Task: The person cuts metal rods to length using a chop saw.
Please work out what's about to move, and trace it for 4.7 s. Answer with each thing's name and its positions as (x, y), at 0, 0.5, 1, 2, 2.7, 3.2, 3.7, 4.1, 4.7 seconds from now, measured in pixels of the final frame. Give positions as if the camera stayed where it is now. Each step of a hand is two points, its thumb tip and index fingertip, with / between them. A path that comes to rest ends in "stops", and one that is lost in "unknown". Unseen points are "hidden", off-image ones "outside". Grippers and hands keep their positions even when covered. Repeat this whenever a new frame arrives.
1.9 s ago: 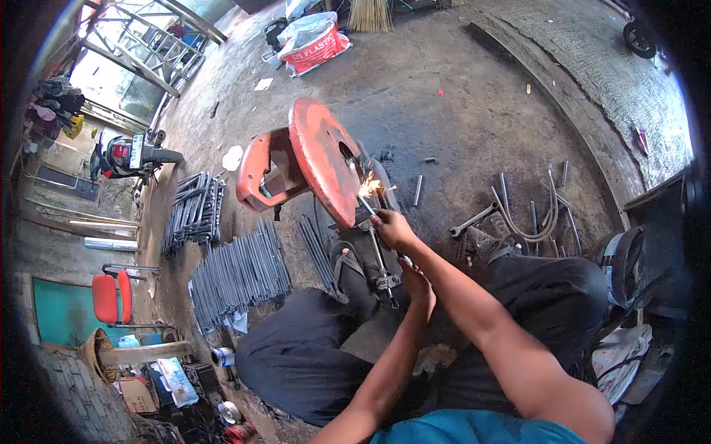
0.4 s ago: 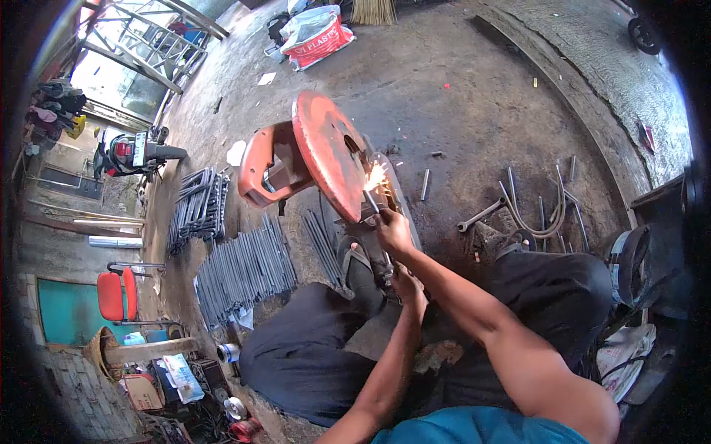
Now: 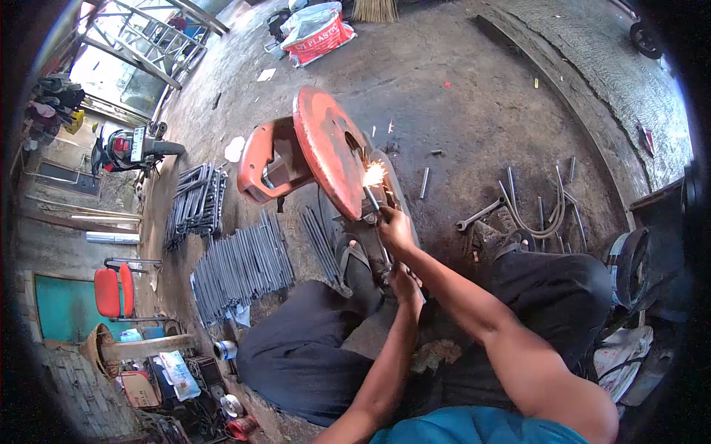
gray metal rod: (391, 233) (390, 232) (392, 234) (411, 231) (396, 201) (407, 202) (409, 198) (411, 208) (429, 217)
left hand: (398, 256)/(408, 267) (399, 261)/(410, 256) (399, 261)/(408, 257) (409, 250)/(420, 253) (396, 238)/(399, 238) (415, 239)/(402, 238) (425, 238)/(407, 239) (355, 235)/(358, 234) (247, 145)/(265, 146)
right hand: (381, 216)/(380, 209) (383, 226)/(379, 208) (385, 226)/(382, 209) (404, 192)/(402, 207) (410, 166)/(397, 178) (417, 157)/(405, 173) (415, 156)/(403, 177) (417, 165)/(405, 180) (395, 198)/(394, 192)

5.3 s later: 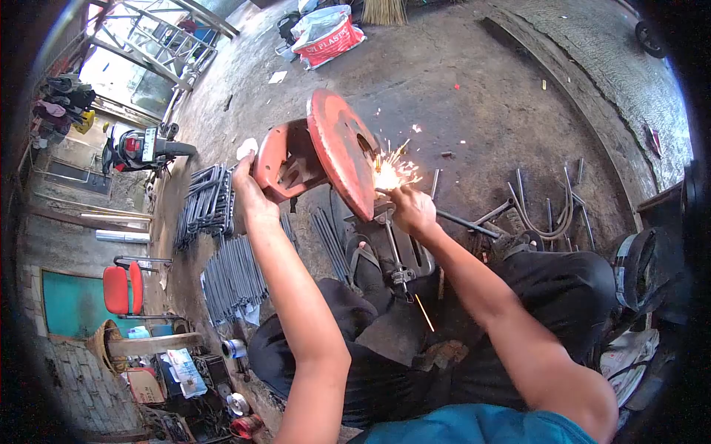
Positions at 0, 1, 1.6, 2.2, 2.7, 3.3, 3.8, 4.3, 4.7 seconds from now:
gray metal rod: (438, 213) (418, 223) (421, 224) (422, 222) (433, 207) (396, 196) (399, 201) (412, 190) (446, 184)
left hand: (252, 154)/(263, 148) (244, 157)/(262, 148) (245, 157)/(264, 148) (245, 158)/(264, 148) (248, 179)/(258, 165) (245, 182)/(264, 170) (236, 180)/(263, 158) (239, 171)/(262, 155) (242, 170)/(268, 154)
right hand: (398, 206)/(395, 198) (395, 206)/(391, 204) (392, 206)/(394, 205) (400, 212)/(395, 203) (427, 166)/(417, 175) (393, 162)/(385, 187) (400, 162)/(390, 192) (413, 146)/(402, 164) (430, 170)/(431, 161)

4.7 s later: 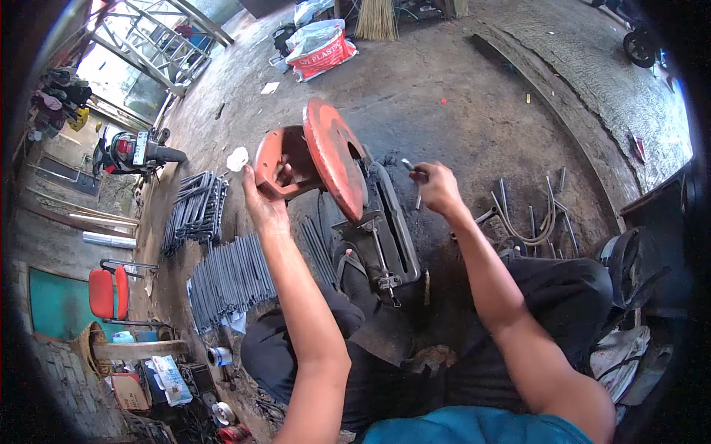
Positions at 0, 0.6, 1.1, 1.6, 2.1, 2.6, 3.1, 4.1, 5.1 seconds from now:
gray metal rod: (431, 189) (410, 155) (418, 185) (421, 216) (407, 242) (396, 244) stops
left hand: (242, 168)/(266, 155) (242, 169)/(264, 156) (243, 170)/(262, 158) (243, 172)/(260, 158) (244, 171)/(263, 157) (282, 223)/(290, 218) (373, 240)/(388, 232) (391, 246)/(405, 238) (390, 246)/(408, 241)
right hand: (416, 175)/(418, 167) (413, 193)/(415, 174) (408, 210)/(403, 202) (410, 183)/(410, 189) (386, 215)/(390, 231) (377, 213)/(380, 233) (378, 217)/(381, 232) (386, 227)/(389, 229) (376, 219)/(378, 235)

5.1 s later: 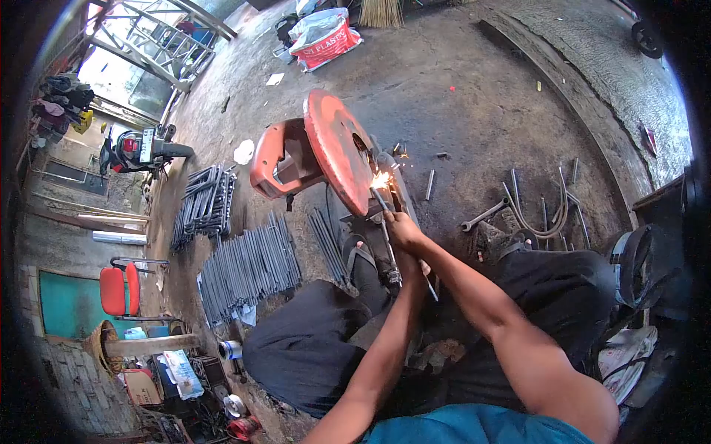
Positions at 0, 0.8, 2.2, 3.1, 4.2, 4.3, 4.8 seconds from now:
left hand: (398, 241)/(417, 235) (398, 241)/(416, 242) (253, 150)/(277, 144) (242, 161)/(256, 150) (399, 243)/(413, 235) (394, 247)/(414, 243) (408, 249)/(419, 255)
right hand: (384, 212)/(386, 228) (386, 214)/(393, 226) (404, 202)/(406, 220) (383, 211)/(388, 222) (388, 217)/(394, 223) (386, 216)/(392, 223) (382, 211)/(387, 222)

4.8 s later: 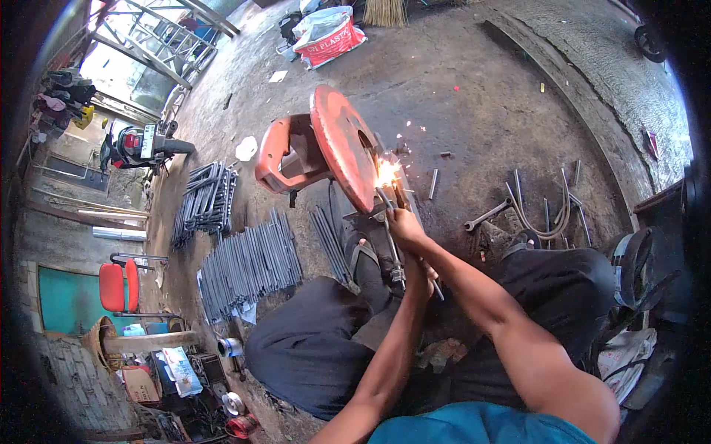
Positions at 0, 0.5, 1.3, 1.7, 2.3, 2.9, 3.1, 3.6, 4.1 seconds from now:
gray metal rod: (411, 239) (412, 239) (418, 224) (418, 225) (415, 223) (417, 234) (412, 228) (412, 223) (408, 230)
left hand: (412, 247)/(423, 254) (406, 243)/(416, 233) (269, 217)/(272, 210) (259, 155)/(271, 144) (260, 152)/(273, 143) (259, 152)/(264, 144) (259, 154)/(269, 144) (360, 233)/(374, 234) (417, 246)/(423, 240)
right hand: (387, 209)/(391, 220) (395, 219)/(398, 222) (410, 190)/(415, 211) (415, 192)/(419, 218) (411, 191)/(403, 214) (392, 204)/(393, 218) stops

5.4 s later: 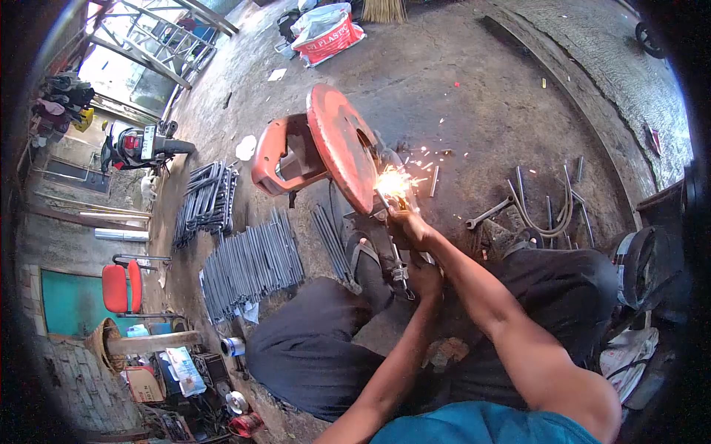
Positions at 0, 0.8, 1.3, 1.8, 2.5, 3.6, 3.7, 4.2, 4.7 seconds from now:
gray metal rod: (409, 238) (406, 240) (407, 236) (408, 232) (400, 241) (425, 221) (425, 222) (411, 231) (420, 230)
left hand: (419, 247)/(417, 252) (413, 248)/(426, 254) (408, 243)/(419, 248) (408, 248)/(418, 238) (413, 253)/(407, 249) (258, 148)/(273, 137) stops
right hand: (389, 206)/(398, 224) (389, 205)/(397, 225) (384, 208)/(393, 216) (395, 223)/(400, 216) (380, 206)/(378, 220) (415, 191)/(415, 201) (414, 193)/(414, 203) (397, 206)/(400, 211) (403, 206)/(408, 211)

